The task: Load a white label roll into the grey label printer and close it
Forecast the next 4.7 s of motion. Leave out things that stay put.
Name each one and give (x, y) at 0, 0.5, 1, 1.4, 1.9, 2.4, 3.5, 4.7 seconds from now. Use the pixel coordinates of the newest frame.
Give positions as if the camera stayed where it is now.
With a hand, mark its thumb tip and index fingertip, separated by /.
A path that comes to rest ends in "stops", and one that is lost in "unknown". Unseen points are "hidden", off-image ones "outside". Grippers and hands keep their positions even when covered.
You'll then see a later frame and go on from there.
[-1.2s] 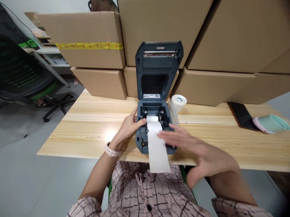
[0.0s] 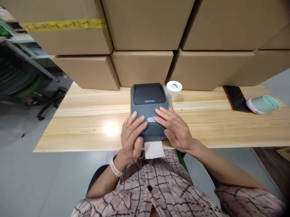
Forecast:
grey label printer: (149, 112) (150, 112) (149, 112) (149, 112) (151, 103) (147, 97) (148, 99) (148, 99)
small white label roll: (148, 109) (148, 109) (148, 109) (148, 109) (148, 109) (148, 109) (197, 96) (188, 103)
large white label roll: (173, 90) (173, 90) (173, 90) (173, 90) (173, 90) (173, 90) (173, 90) (167, 83)
left hand: (140, 137)/(148, 123) (152, 149)/(150, 165) (156, 148)/(154, 161) (151, 149)/(145, 163) (130, 120)/(127, 114) (142, 108)/(133, 94) (138, 111)/(129, 94) (136, 111)/(132, 93)
right hand: (165, 130)/(153, 118) (164, 128)/(158, 114) (160, 130)/(152, 120) (151, 137)/(149, 122) (171, 110)/(175, 60) (163, 18)/(161, 8) (194, 100)/(189, 91) (162, 89)/(156, 82)

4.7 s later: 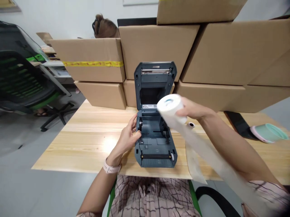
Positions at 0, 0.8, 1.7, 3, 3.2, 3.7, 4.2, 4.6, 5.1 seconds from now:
grey label printer: (153, 121) (152, 116) (153, 116) (154, 129) (155, 132) (153, 133) stops
large white label roll: (172, 110) (152, 126) (153, 125) hidden hidden hidden hidden hidden hidden
left hand: (142, 132)/(138, 113) (142, 132)/(139, 114) (160, 154)/(163, 138) (127, 192)/(138, 185) (143, 173)/(147, 144) (142, 161)/(151, 149) (147, 172)/(147, 193) (156, 173)/(153, 193) (135, 158)/(133, 139)
right hand: (167, 114)/(161, 106) (159, 162)/(147, 143) (160, 189)/(154, 158) (184, 147)/(164, 126) (181, 174)/(165, 151) (177, 166)/(166, 155) (175, 161)/(164, 154) (174, 161)/(164, 153) (183, 156)/(174, 136)

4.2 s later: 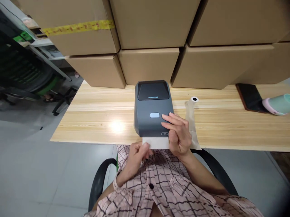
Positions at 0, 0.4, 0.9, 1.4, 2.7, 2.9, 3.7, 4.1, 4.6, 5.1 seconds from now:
grey label printer: (154, 108) (154, 109) (154, 112) (155, 110) (153, 94) (153, 93) (152, 97) stops
small white label roll: (194, 102) (194, 102) (194, 102) (194, 102) (194, 102) (194, 102) (194, 102) (195, 102) (152, 106) (150, 106)
large white label roll: hidden hidden hidden hidden (150, 103) (150, 102) (175, 91) stops
left hand: (145, 141)/(145, 156) (154, 142)/(151, 156) (134, 131)/(132, 115) (128, 132)/(131, 112) (140, 109)/(139, 91) stops
right hand: (171, 131)/(161, 125) (170, 131)/(160, 124) (180, 126)/(174, 110) (184, 127)/(176, 106) (150, 111)/(136, 91) (153, 109)/(134, 88) (179, 93)/(178, 72) (197, 105)/(187, 105) (147, 108)/(148, 106) (157, 131)/(149, 118)

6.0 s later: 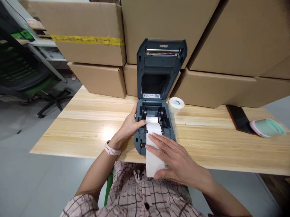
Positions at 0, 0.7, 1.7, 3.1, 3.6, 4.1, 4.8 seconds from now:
grey label printer: (153, 110) (157, 110) (158, 127) (156, 124) (158, 119) (155, 110) (154, 108)
left hand: (148, 119)/(142, 100) (134, 136)/(125, 116) (123, 155)/(133, 153) (129, 150)/(130, 137) (133, 115)/(132, 104) (149, 118)/(139, 99) (140, 121)/(138, 98)
right hand: (152, 181)/(146, 147) (209, 49)/(179, 45) (181, 150)/(165, 138) (172, 154)/(172, 131) (192, 123)/(194, 93) (170, 72)/(180, 47) (154, 118)/(148, 120)

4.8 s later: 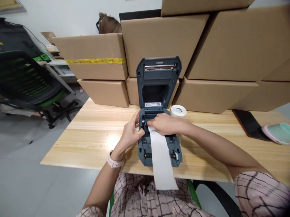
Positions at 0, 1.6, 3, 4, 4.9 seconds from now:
grey label printer: (156, 116) (156, 118) (154, 116) (159, 121) (159, 132)
small white label roll: (154, 128) hidden (192, 125) stops
large white label roll: (178, 113) (192, 103) (156, 124) (157, 126) hidden
left hand: (143, 130)/(140, 108) (145, 129)/(140, 109) (143, 130)/(141, 110) (152, 160)/(132, 134) (146, 155)/(154, 151)
right hand: (157, 127)/(151, 128) (193, 102)/(179, 94) (154, 180)/(150, 150) (200, 78)/(174, 73) (182, 159)/(167, 152)

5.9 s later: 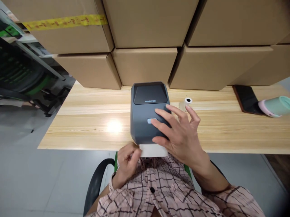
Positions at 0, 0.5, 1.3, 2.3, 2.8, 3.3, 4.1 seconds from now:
grey label printer: (150, 113) (151, 112) (152, 109) (149, 96) (150, 96) (150, 98) (150, 98)
small white label roll: (188, 102) (188, 102) (188, 102) (188, 102) (188, 102) (188, 102) (198, 101)
large white label roll: hidden hidden hidden (148, 105) (158, 99) (179, 88) (175, 91)
left hand: (138, 146)/(138, 158) (138, 141)/(127, 122) unknown
right hand: (151, 138)/(151, 123) (166, 141)/(173, 118) (175, 145)/(180, 106) (146, 109)/(134, 88) (161, 111)/(139, 74) (177, 94)/(175, 68) (191, 106)/(176, 104)

